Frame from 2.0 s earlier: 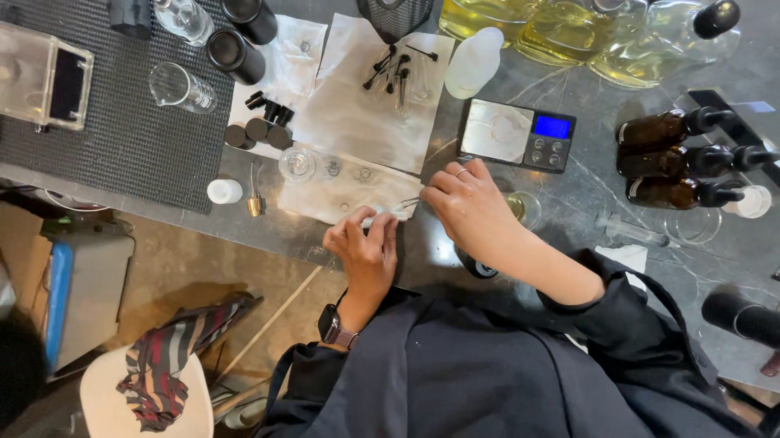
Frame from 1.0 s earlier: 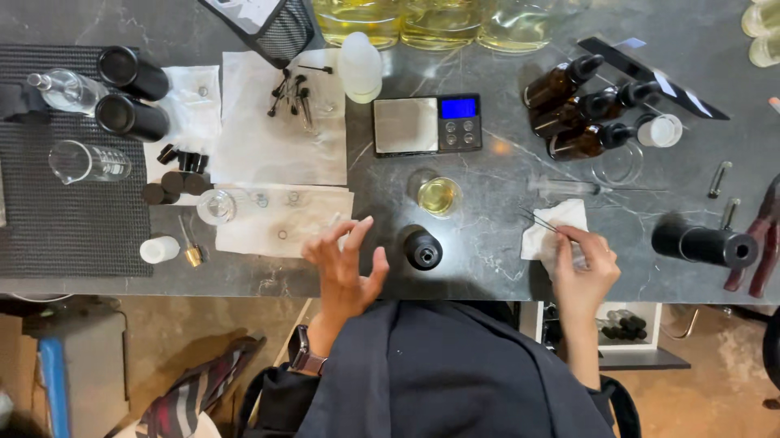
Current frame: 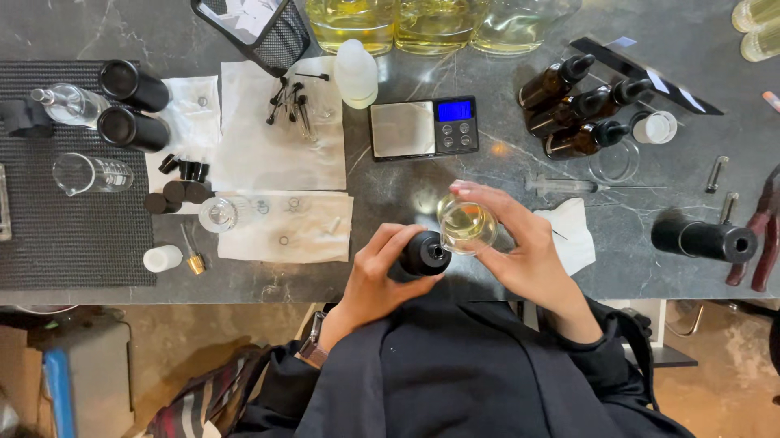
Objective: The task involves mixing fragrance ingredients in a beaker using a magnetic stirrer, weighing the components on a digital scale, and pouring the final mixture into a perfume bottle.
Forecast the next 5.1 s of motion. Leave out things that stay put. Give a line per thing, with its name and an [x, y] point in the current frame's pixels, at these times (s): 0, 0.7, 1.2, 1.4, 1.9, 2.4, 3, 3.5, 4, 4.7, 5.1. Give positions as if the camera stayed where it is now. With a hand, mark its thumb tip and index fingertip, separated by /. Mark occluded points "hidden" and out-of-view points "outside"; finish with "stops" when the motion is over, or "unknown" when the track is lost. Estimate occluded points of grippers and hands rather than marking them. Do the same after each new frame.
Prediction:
small glass beaker: [467, 224] [465, 236] stops
right hand: [452, 241]/[459, 194] [493, 240]/[457, 212] [487, 233]/[451, 213] [483, 233]/[450, 213] [481, 233]/[448, 214] [479, 236]/[447, 216] [490, 234]/[446, 220] [491, 238]/[446, 221] [487, 241]/[444, 221] [487, 239]/[445, 224] [483, 244]/[443, 228]

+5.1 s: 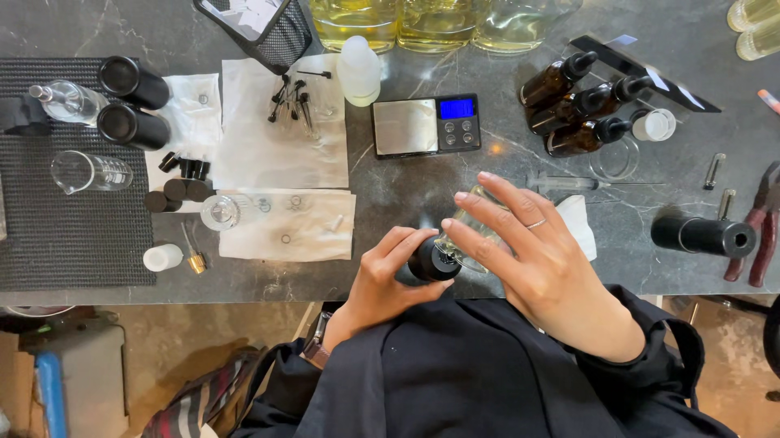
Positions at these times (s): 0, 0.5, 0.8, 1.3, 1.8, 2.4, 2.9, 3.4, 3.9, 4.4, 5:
right hand: [492, 240]/[451, 225] [490, 243]/[449, 227] [488, 240]/[449, 228] [488, 243]/[448, 230] [485, 240]/[447, 232] [483, 242]/[446, 233] [485, 244]/[445, 237] [481, 248]/[446, 238] [479, 252]/[445, 241] [478, 264]/[446, 246] [476, 263]/[445, 247]

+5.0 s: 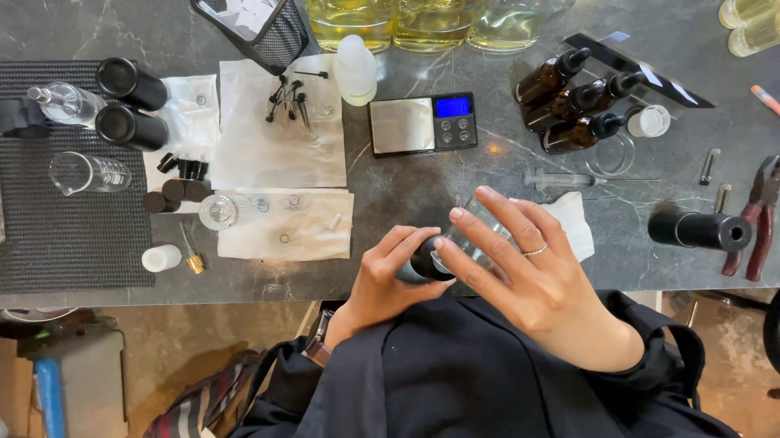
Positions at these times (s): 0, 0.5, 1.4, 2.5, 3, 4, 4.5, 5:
small glass beaker: [473, 238] [474, 246] [460, 194] [464, 186] stops
black perfume bottle: [429, 259] [429, 260] [428, 242] [428, 233] [428, 233] [428, 233] [428, 233] [424, 239]
black spray pump with dip tube: hidden hidden hidden hidden hidden [261, 207] [470, 228] [473, 267]
left hand: [449, 272]/[436, 231] [448, 272]/[438, 231] [437, 259]/[429, 222] [199, 236]/[185, 214] [200, 165]/[185, 170] [254, 212]/[267, 200] [408, 257]/[393, 204] [439, 254]/[426, 215]
right hand: [472, 258]/[440, 243] [458, 266]/[439, 254] [447, 217]/[460, 172] [517, 219]/[525, 198] [464, 199]/[458, 191] [309, 233]/[316, 203] [471, 233]/[476, 228] [482, 273]/[468, 271]

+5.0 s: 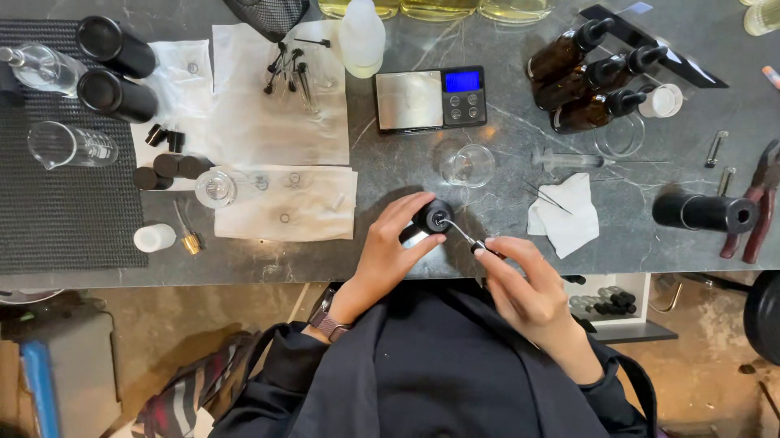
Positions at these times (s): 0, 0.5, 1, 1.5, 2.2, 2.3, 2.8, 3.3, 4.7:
black perfume bottle: [427, 221] [421, 223] [422, 224] [421, 222] [423, 223] [424, 222] [425, 221] [317, 258] [445, 290]
black spray pump with dip tube: [483, 249] [434, 219] [434, 216] [432, 215] [435, 215] [436, 215] [429, 222] [305, 262] hidden
black bottle cap: [194, 168] [194, 168] [194, 168] [194, 168] [194, 168] [194, 168] [194, 168] [194, 168] [499, 285]
left hand: [444, 237]/[432, 196] [441, 238]/[430, 197] [436, 237]/[429, 199] [435, 237]/[429, 198] [435, 235]/[428, 199] [434, 234]/[427, 199] [428, 241]/[417, 199] [322, 275]/[286, 243] [476, 320]/[473, 266]
right hand: [491, 255]/[477, 253] [447, 230]/[435, 223] [431, 227]/[452, 223] [431, 226]/[450, 222] [432, 227]/[454, 230] [431, 227]/[454, 230] [420, 230]/[447, 234] [201, 194]/[206, 166] [540, 272]/[491, 269]

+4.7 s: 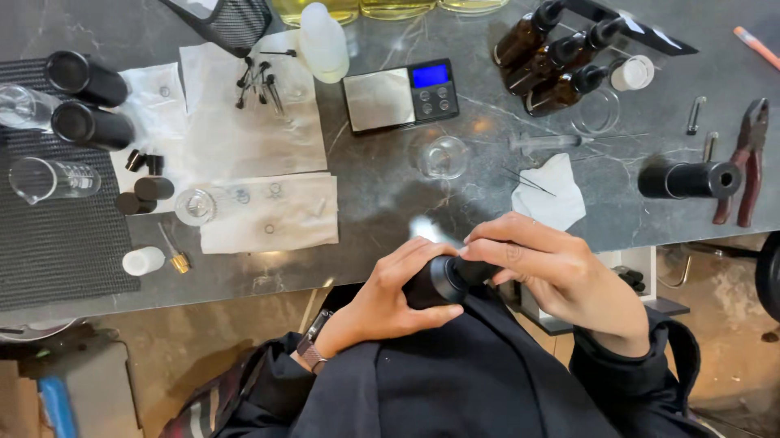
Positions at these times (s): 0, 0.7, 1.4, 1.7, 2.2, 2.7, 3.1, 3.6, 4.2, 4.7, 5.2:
black perfume bottle: [434, 282] [525, 267] [527, 278] [542, 263] [593, 255] outside outside outside outside outside [714, 261]
black spray pump with dip tube: hidden hidden hidden [544, 238] [609, 211] outside outside outside outside outside [744, 223]
black bottle cap: [475, 269] [526, 248] [564, 219] [598, 200] [552, 135] [734, 103] [742, 142] [749, 145] [722, 143] [701, 147] outside
left hand: [462, 307]/[455, 255] [527, 303]/[535, 227] [559, 220]/[564, 217] [577, 197]/[588, 200] [531, 110]/[557, 132] [718, 63]/outside [721, 102]/[762, 147] [724, 115]/[748, 157] [699, 114]/[724, 149] [680, 116]/[708, 150] outside
right hand: [517, 253]/[467, 255] [526, 297]/[530, 219] [521, 296]/[527, 241] [543, 285]/[554, 214] [632, 259]/[586, 210] outside outside outside outside outside [639, 256]/outside

